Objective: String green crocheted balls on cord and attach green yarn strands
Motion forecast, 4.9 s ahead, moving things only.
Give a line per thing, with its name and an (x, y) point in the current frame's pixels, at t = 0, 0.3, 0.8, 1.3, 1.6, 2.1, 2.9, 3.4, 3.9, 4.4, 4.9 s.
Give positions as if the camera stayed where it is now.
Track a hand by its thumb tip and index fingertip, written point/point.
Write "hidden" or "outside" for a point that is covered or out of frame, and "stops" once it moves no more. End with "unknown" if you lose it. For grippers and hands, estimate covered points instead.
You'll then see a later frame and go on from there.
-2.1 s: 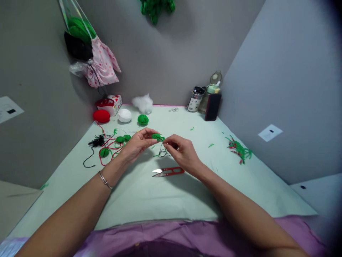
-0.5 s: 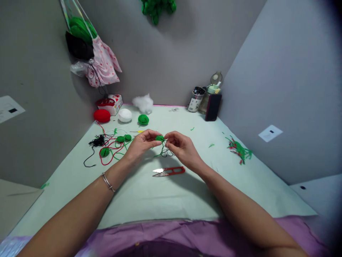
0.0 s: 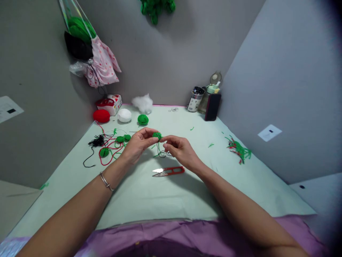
small green crocheted ball: (157, 136) (158, 136) (156, 134) (158, 137) (159, 138) (162, 145) (159, 149) (160, 147) (159, 142) (156, 143) (154, 143)
black cord threaded on a needle: (161, 153) (162, 153) (161, 152) (163, 153) (163, 154) (169, 151) (190, 146) (163, 153) (171, 141) (174, 141) (172, 147)
left hand: (159, 138)/(157, 134) (160, 139)/(158, 134) (158, 137)/(156, 132) (161, 140)/(158, 135) (162, 142)/(157, 136) (165, 148)/(164, 143) (159, 149)/(162, 147) (162, 148)/(162, 145) (159, 143)/(157, 142) (155, 142)/(156, 142) (153, 139)/(158, 141)
right hand: (163, 144)/(160, 144) (164, 143)/(161, 144) (164, 145)/(159, 145) (163, 143)/(164, 144) (162, 141)/(166, 143) (176, 132)/(177, 134) (216, 113)/(218, 112) (165, 146)/(164, 150) (175, 132)/(176, 136) (179, 132)/(177, 136) (180, 130)/(180, 133)

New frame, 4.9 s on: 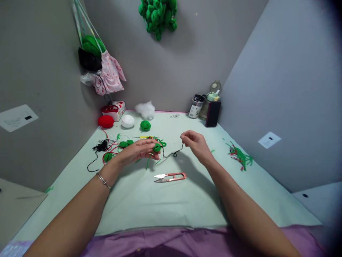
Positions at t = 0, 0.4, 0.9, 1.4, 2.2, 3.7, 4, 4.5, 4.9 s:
small green crocheted ball: (157, 148) (156, 148) (156, 148) (155, 149) (138, 134) (147, 132) (156, 139) (167, 151) (166, 149)
black cord threaded on a needle: (174, 153) (166, 155) (160, 157) (167, 149) (182, 139) (191, 145) (171, 149) (174, 157) (174, 157)
left hand: (156, 145)/(160, 146) (156, 142)/(161, 147) (156, 142)/(159, 147) (158, 147)/(157, 148) (138, 131)/(143, 133) (147, 134)/(148, 128) (156, 141)/(158, 136) (166, 152)/(168, 147) (165, 149)/(166, 146)
right hand: (182, 136)/(182, 139) (169, 148)/(170, 150) (162, 157)/(161, 159) (173, 146)/(170, 148) (194, 129)/(193, 134) (210, 119)/(210, 122) (175, 142)/(173, 144) (170, 146)/(167, 148) (171, 145)/(169, 148)

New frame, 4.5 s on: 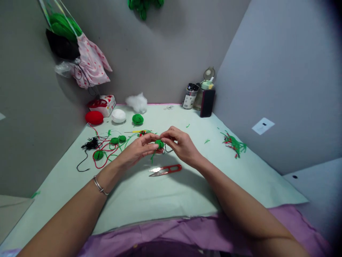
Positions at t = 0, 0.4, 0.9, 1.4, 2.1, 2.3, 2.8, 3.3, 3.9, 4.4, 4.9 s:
small green crocheted ball: (159, 145) (159, 143) (159, 142) (161, 143) (156, 141) (156, 142) (154, 141) (154, 141) (156, 140) (155, 142) (145, 137)
left hand: (158, 146)/(160, 140) (157, 142)/(159, 140) (157, 140)/(159, 139) (159, 145)/(160, 139) (157, 145)/(159, 135) (157, 146)/(158, 135) (157, 146)/(156, 135) (156, 146)/(154, 135) (159, 147)/(155, 135) (160, 147)/(157, 138) (147, 140)/(147, 124)
right hand: (163, 139)/(160, 141) (163, 138)/(162, 142) (163, 138)/(163, 141) (164, 135)/(164, 137) (171, 136)/(165, 139) (170, 136)/(165, 139) (168, 138)/(164, 143) (164, 141)/(164, 143) (162, 140)/(164, 142) (162, 143)/(158, 144) (192, 140)/(185, 147)

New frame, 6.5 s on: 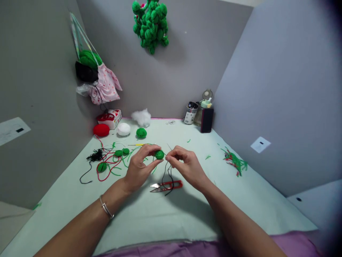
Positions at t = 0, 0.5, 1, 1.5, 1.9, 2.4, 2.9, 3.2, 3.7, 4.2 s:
small green crocheted ball: (159, 155) (159, 151) (158, 150) (158, 150) (159, 151) (160, 154) (159, 152) (159, 154) (162, 161) (159, 163)
black cord threaded on a needle: (170, 177) (168, 178) (167, 178) (166, 178) (167, 178) (167, 178) (166, 179) (165, 178) (167, 162) (227, 130)
left hand: (161, 159)/(162, 151) (161, 156)/(161, 147) (159, 152)/(157, 147) (159, 155)/(156, 148) (160, 156)/(155, 150) (163, 158)/(157, 153) (162, 156)/(159, 150) (162, 158)/(162, 152) (163, 166)/(166, 160) (160, 167)/(165, 162)
right hand: (167, 157)/(168, 163) (165, 159)/(165, 165) (170, 156)/(168, 158) (169, 158)/(166, 162) (166, 158)/(166, 162) (165, 158)/(166, 161) (161, 159)/(165, 160) (163, 157)/(167, 158) (188, 139)/(190, 141) (315, 82)/(309, 109)

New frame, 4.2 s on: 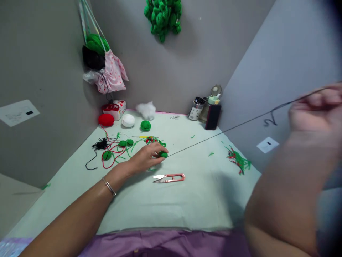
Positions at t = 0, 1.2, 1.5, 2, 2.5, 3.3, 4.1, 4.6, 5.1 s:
small green crocheted ball: (164, 155) (161, 146) (159, 140) (160, 142) (161, 142) (162, 144) (163, 148) (164, 154) (161, 150)
black cord threaded on a needle: (235, 127) (171, 165) (175, 158) (168, 164) (168, 165) (168, 164) (168, 163) (169, 163) (218, 142)
left hand: (164, 159)/(169, 155) (166, 149)/(163, 144) (159, 141)/(161, 138) (162, 144)/(162, 138) (161, 145)/(161, 139) (163, 147)/(162, 142) (167, 152)/(166, 146) (167, 157)/(169, 152) (165, 154)/(167, 146)
right hand: outside/(333, 108) (164, 150)/(162, 158) (184, 135)/(180, 134) (167, 151)/(168, 155) (166, 152)/(165, 152) (167, 151)/(166, 152) (167, 149)/(168, 150) (187, 133)/(189, 138) (286, 94)/(262, 94)

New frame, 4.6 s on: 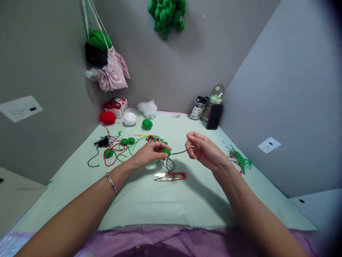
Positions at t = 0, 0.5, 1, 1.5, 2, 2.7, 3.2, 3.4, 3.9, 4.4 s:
small green crocheted ball: (166, 152) (164, 148) (165, 144) (164, 144) (164, 144) (165, 143) (165, 143) (164, 142) (166, 145) (169, 148)
black cord threaded on a needle: (171, 161) (222, 141) (173, 158) stops
left hand: (169, 155)/(170, 151) (167, 152)/(169, 144) (166, 147)/(168, 140) (165, 149)/(166, 141) (167, 150)/(165, 142) (167, 150)/(163, 140) (169, 149)/(164, 141) (168, 148)/(164, 140) (169, 149)/(168, 142) (169, 145)/(172, 144)
right hand: (190, 131)/(192, 136) (293, 93)/(269, 92) (179, 144)/(173, 146) (178, 146)/(173, 149) (176, 147)/(171, 150) (171, 148)/(171, 151) (171, 147)/(171, 150) (173, 147)/(170, 148) (175, 147)/(172, 148) (178, 147)/(174, 149)

